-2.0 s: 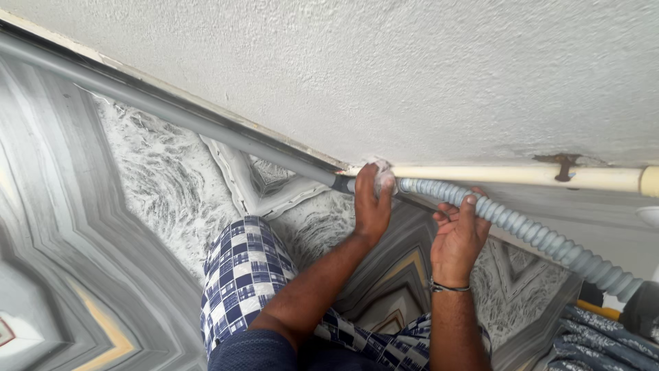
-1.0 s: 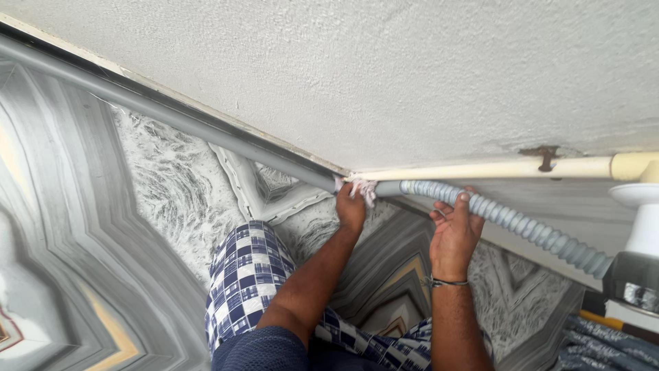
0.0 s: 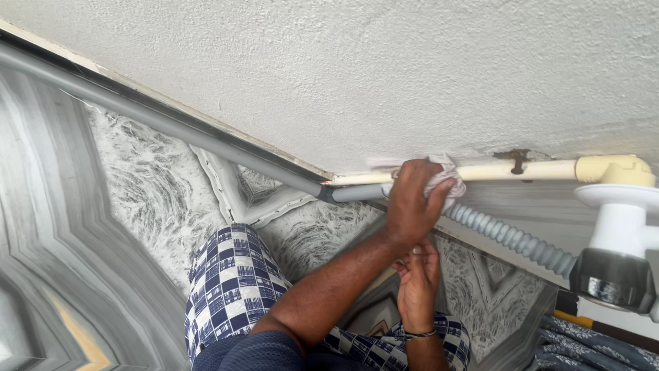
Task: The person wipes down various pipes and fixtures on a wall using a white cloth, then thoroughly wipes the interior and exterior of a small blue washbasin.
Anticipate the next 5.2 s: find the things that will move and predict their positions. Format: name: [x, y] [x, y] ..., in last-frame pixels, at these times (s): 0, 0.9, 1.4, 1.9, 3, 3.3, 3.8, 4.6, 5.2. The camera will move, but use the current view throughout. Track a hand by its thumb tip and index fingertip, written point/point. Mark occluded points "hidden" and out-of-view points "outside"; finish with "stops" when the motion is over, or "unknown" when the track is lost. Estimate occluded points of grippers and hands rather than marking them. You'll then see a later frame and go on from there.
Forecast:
white cloth: [447, 177] [401, 174] [406, 173] [501, 181] [524, 171] [507, 172] [430, 184] [349, 178] [348, 173]
left hand: [449, 184]/[441, 172] [419, 192]/[426, 180] [409, 187]/[412, 173] [467, 200]/[483, 182] [529, 216]/[561, 179] [505, 222]/[532, 191] [415, 213]/[417, 178] [337, 180]/[344, 174] [357, 170]/[342, 169]
right hand: [417, 249]/[417, 237] [415, 249]/[416, 234] [415, 245]/[416, 227] [499, 205]/[536, 191] [528, 214]/[559, 195] [510, 212]/[536, 193] [432, 200]/[450, 185] [355, 203]/[367, 183] [372, 271]/[377, 257]

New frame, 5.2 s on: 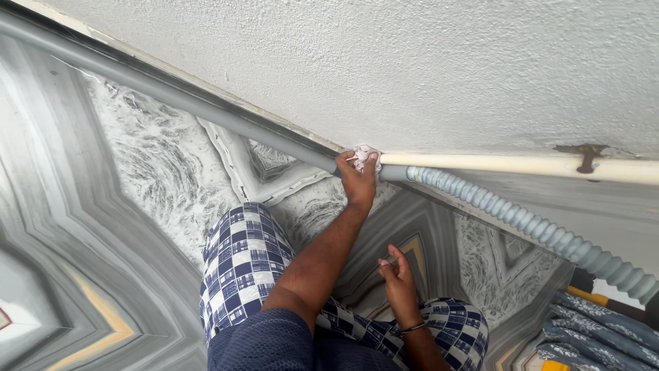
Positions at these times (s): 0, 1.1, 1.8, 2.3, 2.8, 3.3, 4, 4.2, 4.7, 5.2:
white cloth: [364, 159] [377, 197] [373, 174] [396, 171] [381, 170] [372, 158] [459, 169] [418, 138] [449, 160] [512, 163]
left hand: [373, 156]/[357, 154] [361, 183]/[355, 179] [377, 177]/[378, 172] [398, 176]/[398, 166] [378, 173]/[377, 164] [373, 163]/[371, 156] [454, 171]/[455, 163] [488, 164]/[486, 157] [443, 158]/[443, 145] [507, 165]/[509, 148]
right hand: [384, 260]/[389, 246] [375, 264]/[377, 250] [370, 268]/[368, 254] [364, 267]/[362, 256] [370, 262]/[368, 249] [370, 260]/[368, 248] [372, 259]/[369, 247] [375, 259]/[372, 246] stops

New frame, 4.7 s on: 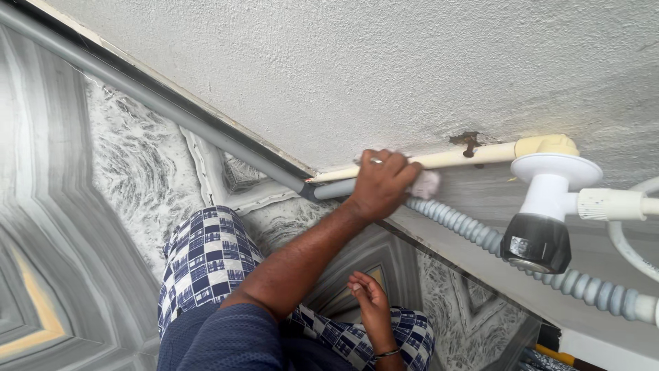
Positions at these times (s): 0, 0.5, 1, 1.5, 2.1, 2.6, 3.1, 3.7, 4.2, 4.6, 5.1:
white cloth: [422, 182] [473, 184] [415, 160] [428, 182] [417, 181] [354, 175] [359, 214] [449, 297] [529, 199] [454, 226] [520, 190]
left hand: [417, 181]/[417, 168] [470, 187]/[470, 170] [494, 165]/[500, 155] [435, 174]/[435, 165] [411, 175]/[411, 169] [352, 175]/[346, 161] [337, 193]/[343, 187] [389, 224]/[396, 216] [508, 217]/[502, 176] [415, 212]/[430, 191] [512, 213]/[522, 148]
right hand: [357, 283]/[354, 273] [356, 279]/[352, 269] [354, 282]/[350, 274] [358, 284]/[355, 273] [354, 280]/[351, 271] [352, 280]/[347, 267] [367, 218]/[374, 207] [497, 340]/[514, 328] [516, 232]/[535, 189] [458, 239]/[497, 227] [501, 212]/[554, 183]

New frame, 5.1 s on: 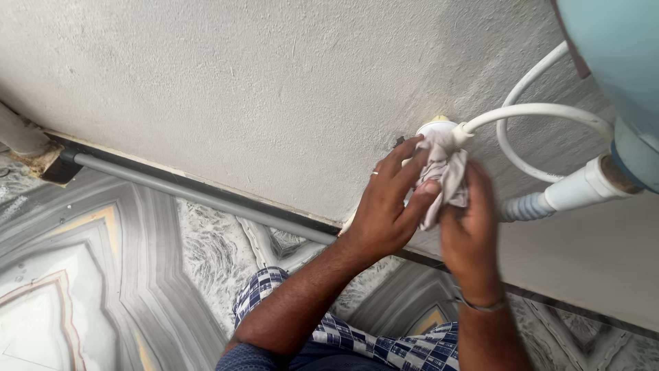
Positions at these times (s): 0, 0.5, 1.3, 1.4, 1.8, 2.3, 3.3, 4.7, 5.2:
white cloth: [443, 173] [432, 182] [436, 269] [452, 271] [471, 262] [481, 272] hidden outside outside
left hand: [435, 186]/[428, 150] [410, 191]/[415, 171] [356, 266]/[352, 269] [363, 248]/[359, 242] [519, 197]/[547, 128] unknown
right hand: [448, 193]/[464, 162] [427, 206]/[434, 186] [487, 277]/[478, 250] [506, 275]/[492, 250] [526, 261]/[521, 226] [496, 288]/[507, 276] outside outside outside

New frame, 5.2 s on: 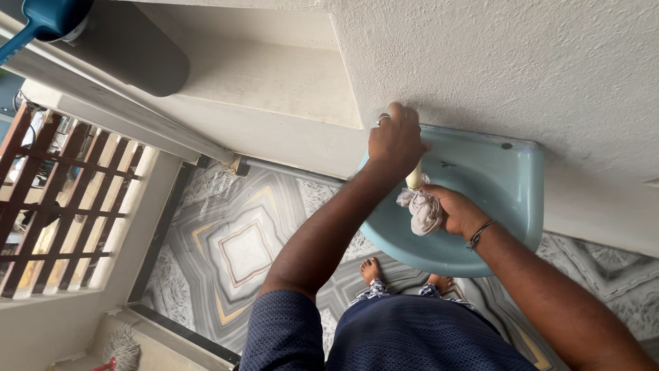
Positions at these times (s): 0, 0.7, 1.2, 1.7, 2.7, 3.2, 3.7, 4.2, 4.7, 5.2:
white cloth: [422, 209] [409, 209] [403, 204] [415, 204] [416, 213] [419, 218] [408, 214] [419, 216] [429, 213] [408, 214]
left hand: [430, 144]/[412, 124] [420, 139]/[400, 147] [409, 218]/[394, 204] [392, 188]/[400, 190] [406, 190]/[421, 187] [402, 192]/[417, 193] [385, 204]/[389, 203] [404, 193]/[420, 195] [416, 192]/[427, 196] [389, 208]/[399, 202]
right hand: [422, 184]/[412, 188] [412, 187]/[405, 185] [399, 186]/[396, 188] [431, 188]/[422, 189] [417, 190]/[405, 185] [428, 198]/[422, 189] [401, 190]/[401, 198] [427, 204]/[421, 198] [445, 210]/[443, 195] [401, 202]/[401, 204]

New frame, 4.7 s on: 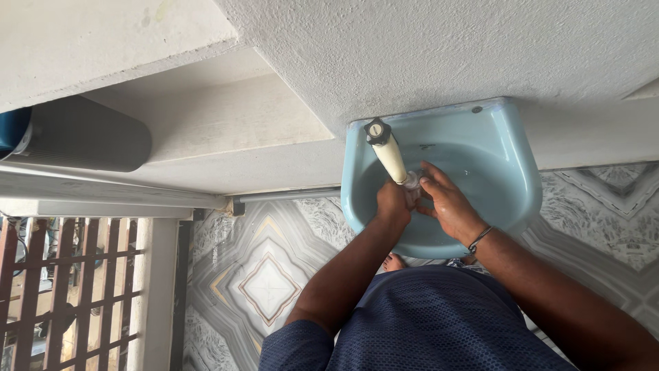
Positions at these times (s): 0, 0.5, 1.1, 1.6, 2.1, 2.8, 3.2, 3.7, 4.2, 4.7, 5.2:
white cloth: [412, 189] [394, 196] [412, 196] [420, 193] [400, 200] [399, 188] [390, 201] [387, 197] [423, 211] [426, 177] [444, 197]
left hand: [395, 172]/[406, 173] [370, 196]/[379, 187] [397, 201]/[399, 193] [394, 203]/[397, 200] [388, 208]/[390, 195] [372, 180]/[395, 171] [360, 194]/[390, 187] [367, 194]/[370, 191] [390, 204]/[406, 203] [395, 119]/[367, 139] [377, 145]/[373, 132]
right hand: [423, 180]/[418, 167] [383, 186]/[384, 188] [416, 194]/[406, 183] [437, 188]/[427, 170] [402, 177]/[391, 183] [399, 190]/[402, 164] [382, 185]/[378, 184] [379, 183]/[381, 191] [408, 200]/[403, 195] [414, 135]/[416, 166] [430, 175]/[438, 199]

